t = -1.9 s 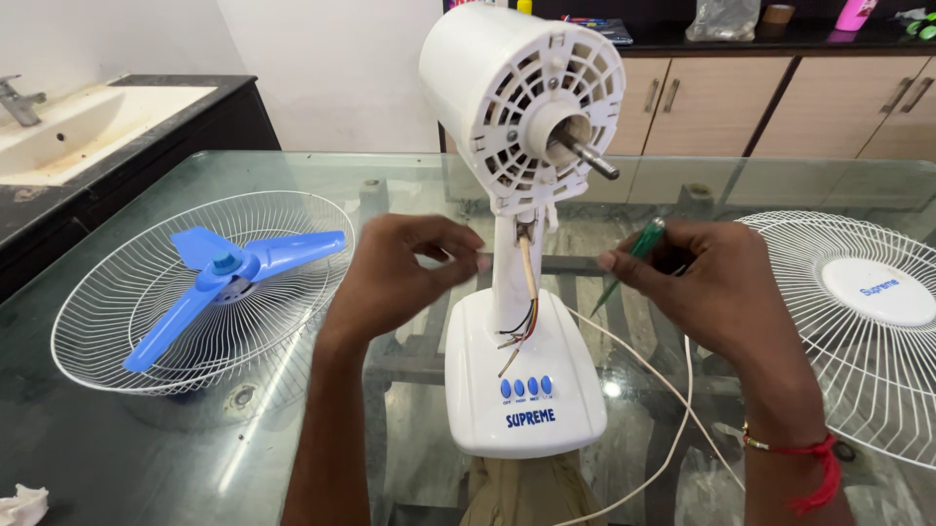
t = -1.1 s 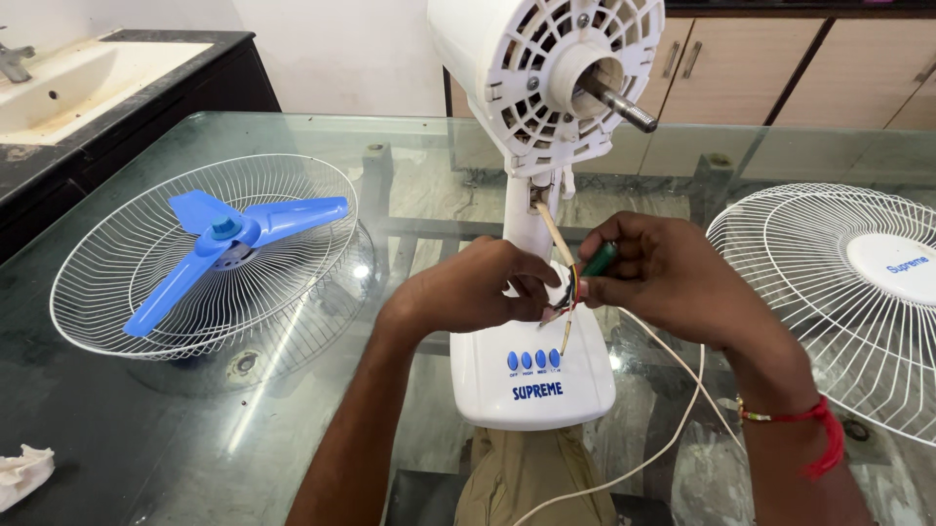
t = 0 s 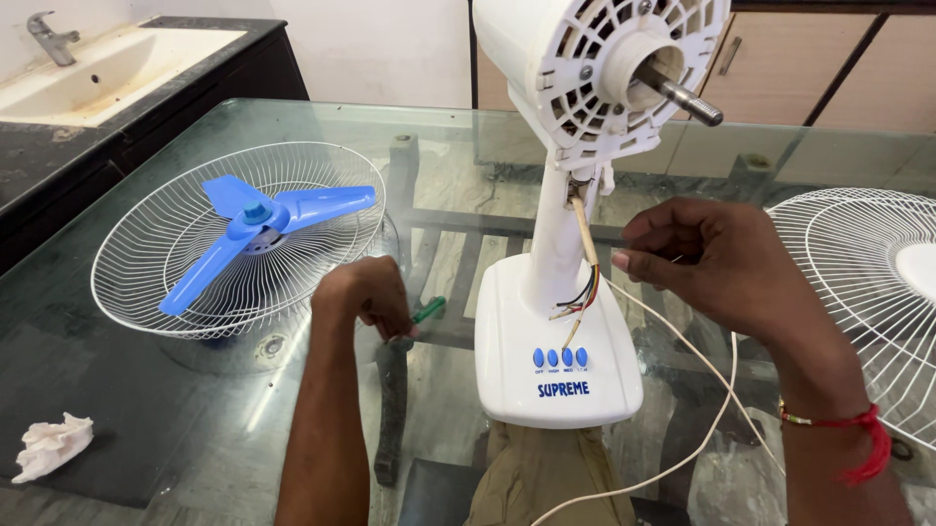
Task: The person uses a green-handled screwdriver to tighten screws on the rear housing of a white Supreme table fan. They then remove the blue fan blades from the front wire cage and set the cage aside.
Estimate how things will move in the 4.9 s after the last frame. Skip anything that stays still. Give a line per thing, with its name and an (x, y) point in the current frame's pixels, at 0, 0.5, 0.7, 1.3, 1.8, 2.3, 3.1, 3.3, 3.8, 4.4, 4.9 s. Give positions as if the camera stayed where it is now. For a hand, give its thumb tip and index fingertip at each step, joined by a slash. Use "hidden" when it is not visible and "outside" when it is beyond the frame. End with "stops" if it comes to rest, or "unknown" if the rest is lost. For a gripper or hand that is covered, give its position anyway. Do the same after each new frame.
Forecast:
green-handled screwdriver: (421, 316) (446, 322) (448, 306) (607, 304) (716, 326) stops
white wire fan cage with open hub: (244, 240) (244, 240) (244, 240) (244, 240) (244, 240) (244, 240) (265, 258) (283, 269) (320, 299) (339, 292) (339, 292)
blue three-blade fan propeller: (259, 222) (259, 222) (259, 222) (259, 222) (259, 222) (259, 222) (275, 241) (291, 250) (330, 279) (343, 272) (343, 272)
small blue blade cap: (256, 212) (256, 212) (256, 212) (256, 212) (256, 212) (256, 212) (274, 230) (290, 240) (333, 269) (345, 263) (243, 277)
left hand: (412, 334)/(395, 330) (433, 342)/(416, 336) (435, 325)/(428, 318) (574, 345)/(571, 338) (390, 246)/(376, 210) (320, 281)/(296, 241) (374, 306)/(387, 282) (403, 313)/(419, 289) (450, 315)/(471, 300) (350, 282)/(347, 253) (248, 292)/(231, 269)
right hand: (627, 262)/(635, 243) (639, 257)/(648, 242) (648, 247)/(654, 244) (609, 276)/(606, 274) (692, 308)/(710, 294) (682, 283)/(712, 257) (536, 343)/(542, 319) (489, 345)/(493, 326) (459, 360)/(456, 343) (463, 357)/(453, 336) (435, 316)/(416, 282)

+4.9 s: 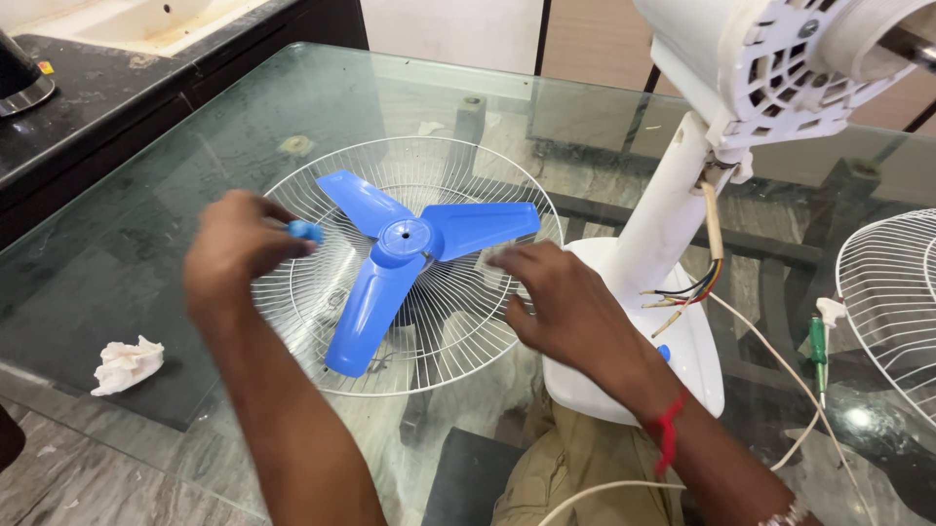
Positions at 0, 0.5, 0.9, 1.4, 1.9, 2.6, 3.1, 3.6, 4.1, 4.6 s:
white wire fan cage with open hub: (405, 263) (405, 263) (405, 263) (396, 257) (400, 206) (406, 176) stops
blue three-blade fan propeller: (405, 238) (398, 229) (402, 231) (395, 170) (386, 202) (381, 342) (366, 345) (365, 355) stops
small blue blade cap: (304, 232) (209, 272) (228, 278) hidden hidden (205, 288) stops
white plastic lock nut: hidden hidden hidden (400, 238) (399, 215) (395, 167) (395, 167) (413, 170) (413, 171) hidden
left hand: (309, 249)/(293, 223) (196, 284)/(190, 274) (213, 273)/(190, 266) (228, 274)/(227, 282) (263, 247)/(269, 256) (210, 178)/(196, 165) (330, 170)/(314, 143) (412, 178)/(406, 147) (431, 192)/(413, 184) (379, 141)/(376, 156)
right hand: (511, 301)/(494, 262) (457, 264)/(435, 179) (458, 266)/(447, 198) (453, 222)/(459, 149) (464, 245)/(449, 158) (464, 361)/(422, 276) (436, 372)/(427, 314) (435, 284)/(447, 262) (475, 222)/(520, 214) (491, 220)/(503, 241)

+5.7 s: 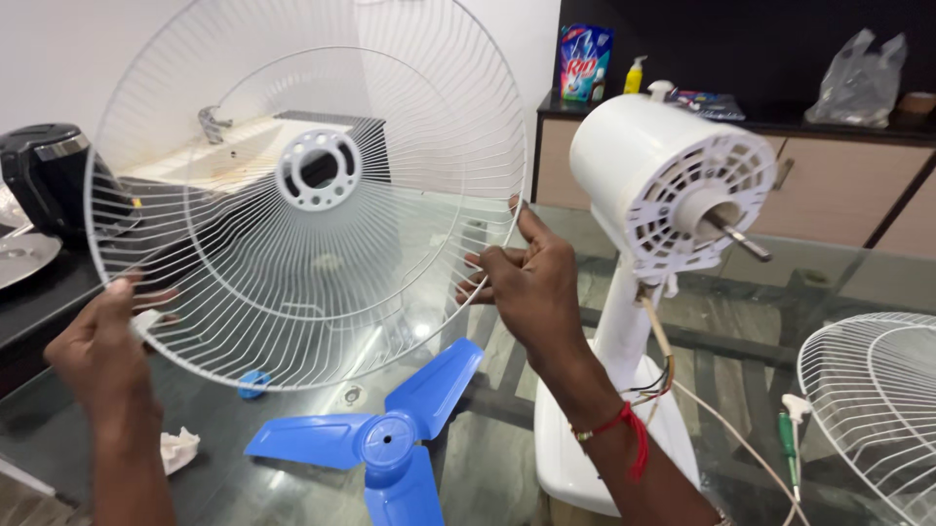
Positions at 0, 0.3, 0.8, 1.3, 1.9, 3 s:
white wire fan cage with open hub: (317, 171) (319, 149) (397, 66) (575, 116) (717, 306) (787, 369)
white plastic lock nut: (145, 323) (126, 329) (188, 302) (269, 298) hidden (598, 207)
left hand: (123, 287)/(137, 273) (101, 295)/(124, 278) (145, 265)/(176, 236) (238, 238)/(261, 222) (418, 184)/(424, 165) (690, 148)/(699, 183)
right hand: (488, 253)/(517, 196) (526, 252)/(563, 186) (717, 262)/(766, 165) (874, 274)/(903, 212) outside outside

